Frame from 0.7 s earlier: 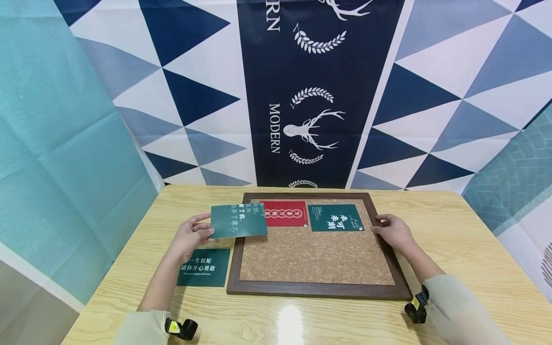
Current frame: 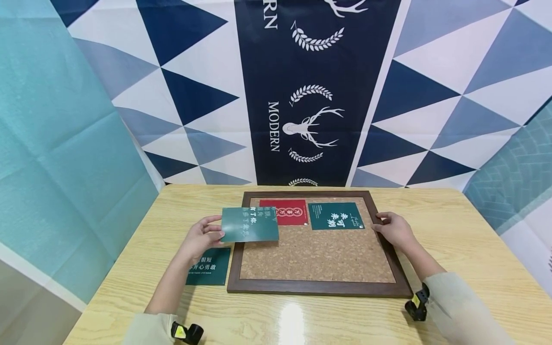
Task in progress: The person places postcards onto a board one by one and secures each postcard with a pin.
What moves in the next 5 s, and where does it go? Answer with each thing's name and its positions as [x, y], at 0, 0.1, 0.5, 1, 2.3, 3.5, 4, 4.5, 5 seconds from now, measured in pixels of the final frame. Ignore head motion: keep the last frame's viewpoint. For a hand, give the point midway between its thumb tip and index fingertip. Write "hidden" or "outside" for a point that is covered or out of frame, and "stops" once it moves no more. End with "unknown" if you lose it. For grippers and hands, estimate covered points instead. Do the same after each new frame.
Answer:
teal postcard with faded vertical lettering: [250, 224] [252, 224] [256, 228] [262, 233] [277, 244] [284, 247] stops
left hand: [232, 225] [233, 225] [238, 228] [244, 232] [258, 241] [267, 244] [267, 245] stops

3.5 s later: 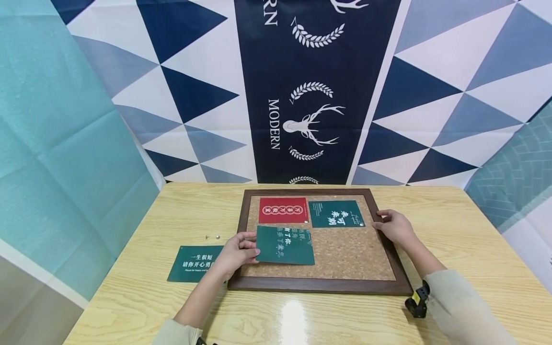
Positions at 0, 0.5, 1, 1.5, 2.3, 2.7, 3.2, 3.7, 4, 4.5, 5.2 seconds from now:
left hand: [267, 242] [267, 243] [268, 243] [270, 246] [270, 247] [271, 248] [268, 246] [258, 243] [252, 242] [239, 238] [222, 235]

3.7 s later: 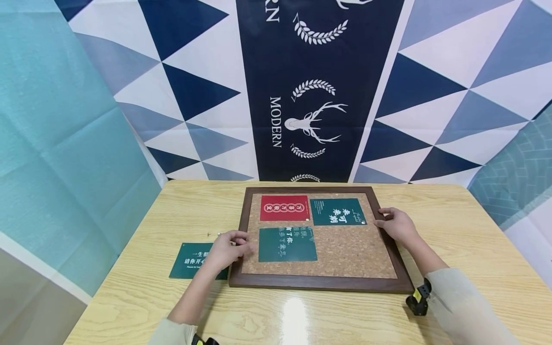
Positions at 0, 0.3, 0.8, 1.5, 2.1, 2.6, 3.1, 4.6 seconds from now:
left hand: [259, 241] [254, 240] [240, 236] [223, 232] [216, 234] stops

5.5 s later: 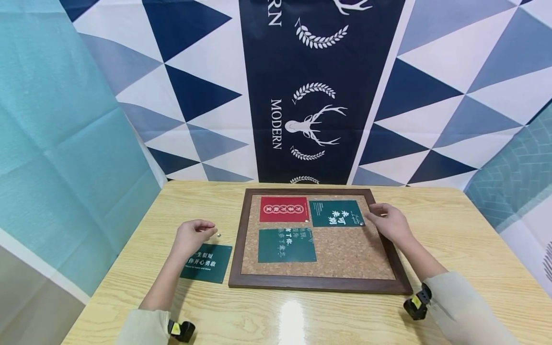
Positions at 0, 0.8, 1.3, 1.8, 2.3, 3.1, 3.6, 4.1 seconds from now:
small silver push pin: [216, 227] [223, 226] [227, 226] [231, 226] [235, 227] [245, 228] [248, 229] [250, 230]
left hand: [224, 228] [231, 226] [235, 227] [239, 227] [243, 228] [253, 229] [256, 230] [258, 231]
right hand: [378, 209] [364, 211] [354, 213] [344, 215] [333, 219] [320, 225] [312, 228] [306, 232]

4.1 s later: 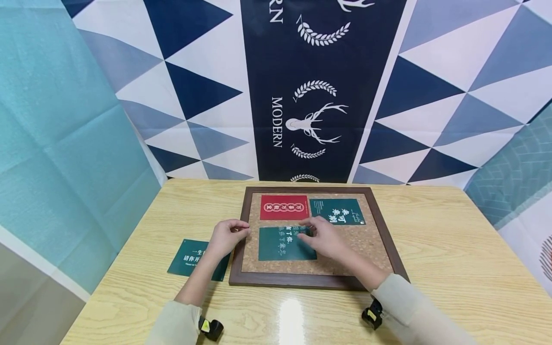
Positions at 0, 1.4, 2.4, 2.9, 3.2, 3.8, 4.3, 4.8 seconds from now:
small silver push pin: [250, 228] [259, 228] [264, 228] [264, 228] [265, 228] hidden hidden hidden
left hand: [259, 229] [267, 231] [273, 228] stops
right hand: [307, 231] [295, 243] stops

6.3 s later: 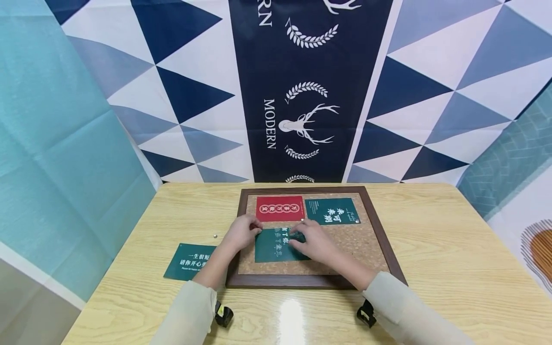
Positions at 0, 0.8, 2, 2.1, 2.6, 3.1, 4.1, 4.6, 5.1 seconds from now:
left hand: [270, 230] [256, 228] [221, 237] [218, 238] [198, 245] [191, 250] [189, 251] [183, 248] [181, 249]
right hand: [298, 239] [318, 224] [363, 213] [367, 212] [378, 214] [381, 217] [384, 222] stops

